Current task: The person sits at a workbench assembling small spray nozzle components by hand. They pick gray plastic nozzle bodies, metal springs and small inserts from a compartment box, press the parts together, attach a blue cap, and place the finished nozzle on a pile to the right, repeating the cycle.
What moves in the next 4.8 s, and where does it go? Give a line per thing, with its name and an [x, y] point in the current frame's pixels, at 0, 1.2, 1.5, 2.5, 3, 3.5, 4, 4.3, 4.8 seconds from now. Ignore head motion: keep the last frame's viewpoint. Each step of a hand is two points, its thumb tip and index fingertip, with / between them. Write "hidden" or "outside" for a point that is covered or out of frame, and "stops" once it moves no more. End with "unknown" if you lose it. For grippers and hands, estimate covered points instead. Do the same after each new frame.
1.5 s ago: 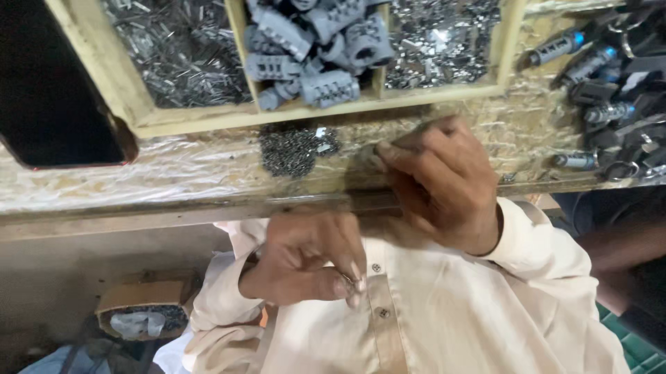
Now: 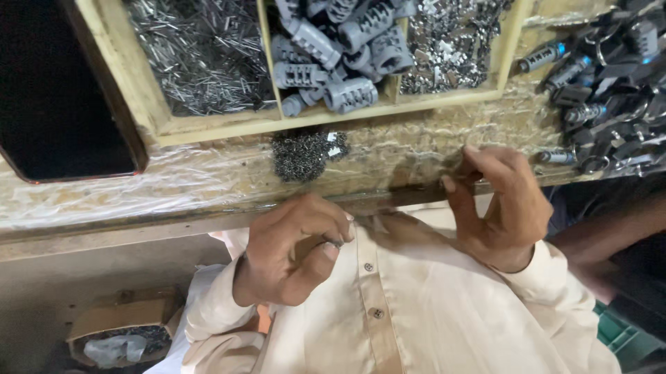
small metal insert: [335, 243] [388, 227] [396, 231] [377, 221] [373, 224] [380, 224] [384, 222] [388, 231] [382, 216]
gray plastic nozzle body: [351, 95] [351, 95] [351, 95] [351, 95] [351, 95] [351, 95] [351, 95] [351, 95] [386, 180]
left hand: [329, 243]/[332, 236] [385, 238]/[379, 225] [382, 236]/[381, 230] [369, 227]/[365, 218] [360, 225]/[362, 218] [371, 226]/[373, 220] [379, 229]/[380, 221] [376, 232]/[379, 224] [373, 220]/[373, 209]
right hand: [445, 170]/[456, 149] [412, 229]/[414, 223] [424, 224]/[423, 221] [309, 110]/[292, 88] [404, 224]/[410, 222] [410, 224]/[416, 219] [404, 221]/[412, 216] [394, 233]/[397, 217] [405, 119]/[374, 93]

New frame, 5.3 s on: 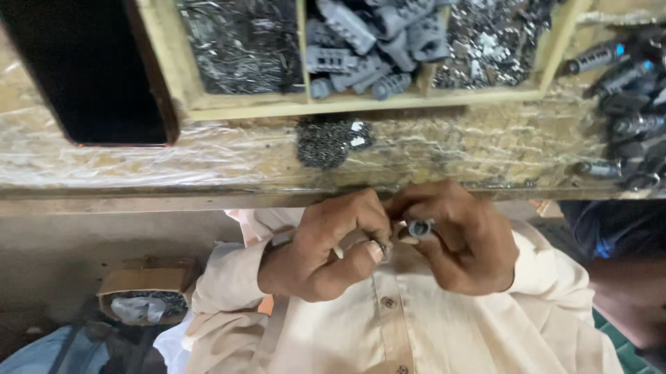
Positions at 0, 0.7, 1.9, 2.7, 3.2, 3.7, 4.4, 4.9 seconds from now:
gray plastic nozzle body: [419, 228] [405, 242] [405, 212] [382, 234] [382, 211] hidden hidden [375, 226]
blue cap: hidden hidden hidden [458, 168] [415, 216] [391, 229] [408, 266] [378, 230]
left hand: [376, 244]/[380, 238] [385, 250]/[371, 242] [395, 223]/[394, 222] [381, 248]/[366, 251] [376, 221]/[368, 223] [377, 227]/[369, 225] [397, 272]/[409, 236] [372, 234]/[373, 217]
right hand: [426, 230]/[421, 209] [428, 239]/[417, 214] outside [468, 181]/[486, 154] [427, 226]/[426, 197] [402, 235]/[412, 213] [403, 260]/[412, 265] [633, 116]/outside

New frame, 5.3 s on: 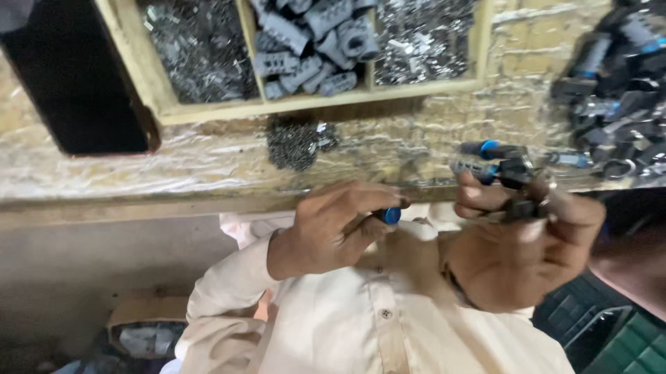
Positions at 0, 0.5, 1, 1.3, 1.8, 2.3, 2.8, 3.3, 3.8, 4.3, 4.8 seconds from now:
bunch of keys with gray cylinders: [505, 175] [456, 206] hidden hidden hidden hidden hidden hidden hidden hidden hidden
small metal insert: hidden hidden hidden hidden [364, 284] [386, 271] [348, 276] [345, 226] [334, 248] [349, 243] [385, 233]
left hand: [384, 226]/[386, 206] [400, 241]/[408, 224] [374, 227]/[358, 205] [379, 232]/[366, 209] [364, 274]/[370, 271] [375, 272]/[370, 258] [352, 271]/[354, 264] [339, 227]/[346, 221] [328, 238]/[328, 234] [348, 239]/[348, 233] [365, 237]/[370, 230]
right hand: [535, 213]/[542, 185] [464, 230]/[443, 201] [472, 77]/[456, 49] [486, 80]/[471, 69] [391, 284]/[392, 279] [447, 200]/[433, 177] [373, 241]/[373, 230] [439, 202]/[438, 193] [391, 186]/[393, 148] [412, 220]/[386, 212] [406, 221]/[404, 218]

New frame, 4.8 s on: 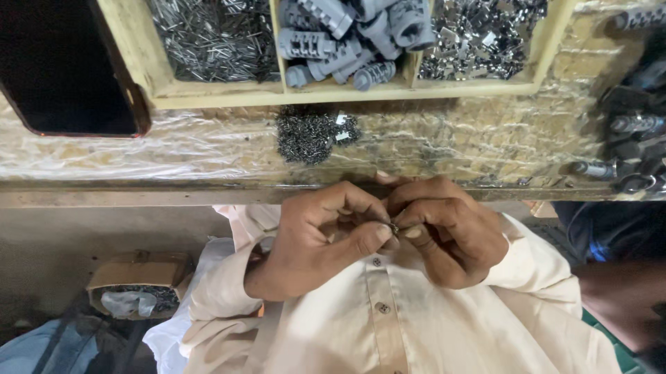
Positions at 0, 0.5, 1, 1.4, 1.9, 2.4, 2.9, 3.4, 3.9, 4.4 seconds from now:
small metal insert: [393, 229] [364, 243] [381, 184] [380, 173] [365, 184] [367, 200] [378, 205] [381, 214] [383, 202] [379, 202]
left hand: [373, 233]/[377, 223] [363, 237]/[360, 232] [377, 186]/[374, 175] [374, 178]/[372, 168] [356, 181]/[356, 175] [353, 202]/[357, 195] [372, 211]/[374, 202] [372, 216]/[373, 206] [373, 205]/[377, 196] [371, 204]/[372, 196]
right hand: [417, 218]/[416, 215] [328, 223]/[344, 174] [359, 55]/[321, 18] [305, 16]/outside [313, 30]/outside [395, 218]/[398, 209] [407, 210]/[410, 209] [395, 210]/[401, 198] [458, 29]/[448, 9] [495, 56]/[509, 28]

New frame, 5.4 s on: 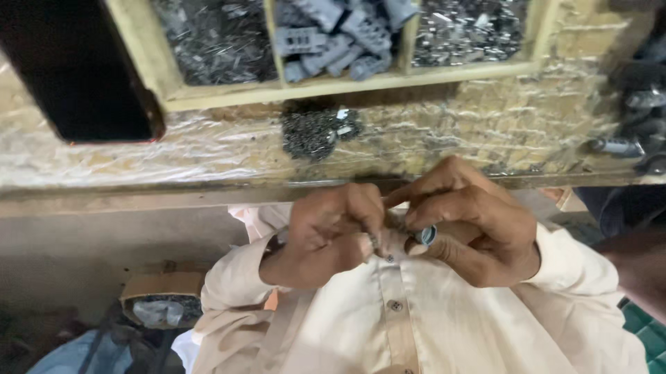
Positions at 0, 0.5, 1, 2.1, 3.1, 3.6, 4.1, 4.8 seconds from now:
gray plastic nozzle body: [425, 235] [410, 224] [398, 235] [393, 203] hidden hidden [369, 202] hidden
blue cap: hidden hidden hidden hidden [376, 227] [404, 243] [379, 204] [390, 212]
left hand: [366, 238]/[373, 236] [384, 233]/[379, 223] [375, 239]/[364, 235] [386, 221]/[379, 222] [373, 234]/[385, 209] [398, 251]/[404, 233] [388, 203]/[389, 183] [389, 221]/[378, 193]
right hand: [416, 238]/[411, 212] [426, 227]/[428, 200] [432, 227]/[419, 214] outside [402, 233]/[406, 223] [445, 234]/[471, 225] unknown

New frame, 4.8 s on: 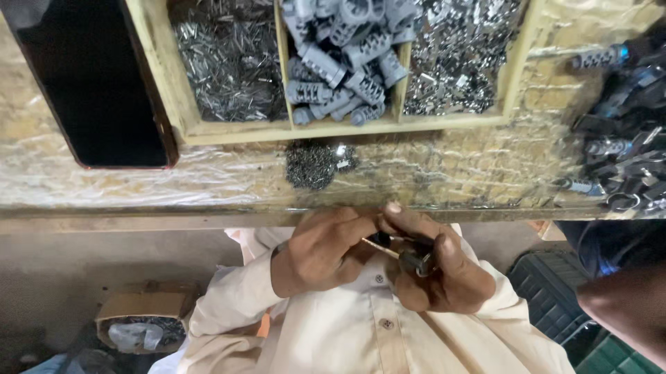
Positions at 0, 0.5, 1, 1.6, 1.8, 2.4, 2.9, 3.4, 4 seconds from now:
blue cap: [381, 239] [381, 224] [381, 210] [410, 222] [519, 230] hidden hidden hidden hidden
black-headed keys on ring: [412, 260] [413, 287] [422, 226] [417, 249] [534, 254] hidden hidden hidden hidden
left hand: [380, 247]/[371, 221] [367, 239]/[361, 228] [381, 211]/[380, 200] [402, 231]/[406, 216] [385, 251]/[371, 206] [382, 256]/[378, 231] [390, 257]/[386, 223] [391, 268]/[389, 231] [322, 303]/[334, 298]
right hand: [415, 273]/[442, 235] [397, 293]/[421, 251] [404, 225]/[440, 205] [397, 235]/[430, 222] [481, 253]/[531, 218] [506, 229]/[507, 197] [485, 171]/[482, 149] [457, 190]/[463, 170] [401, 165]/[406, 160]

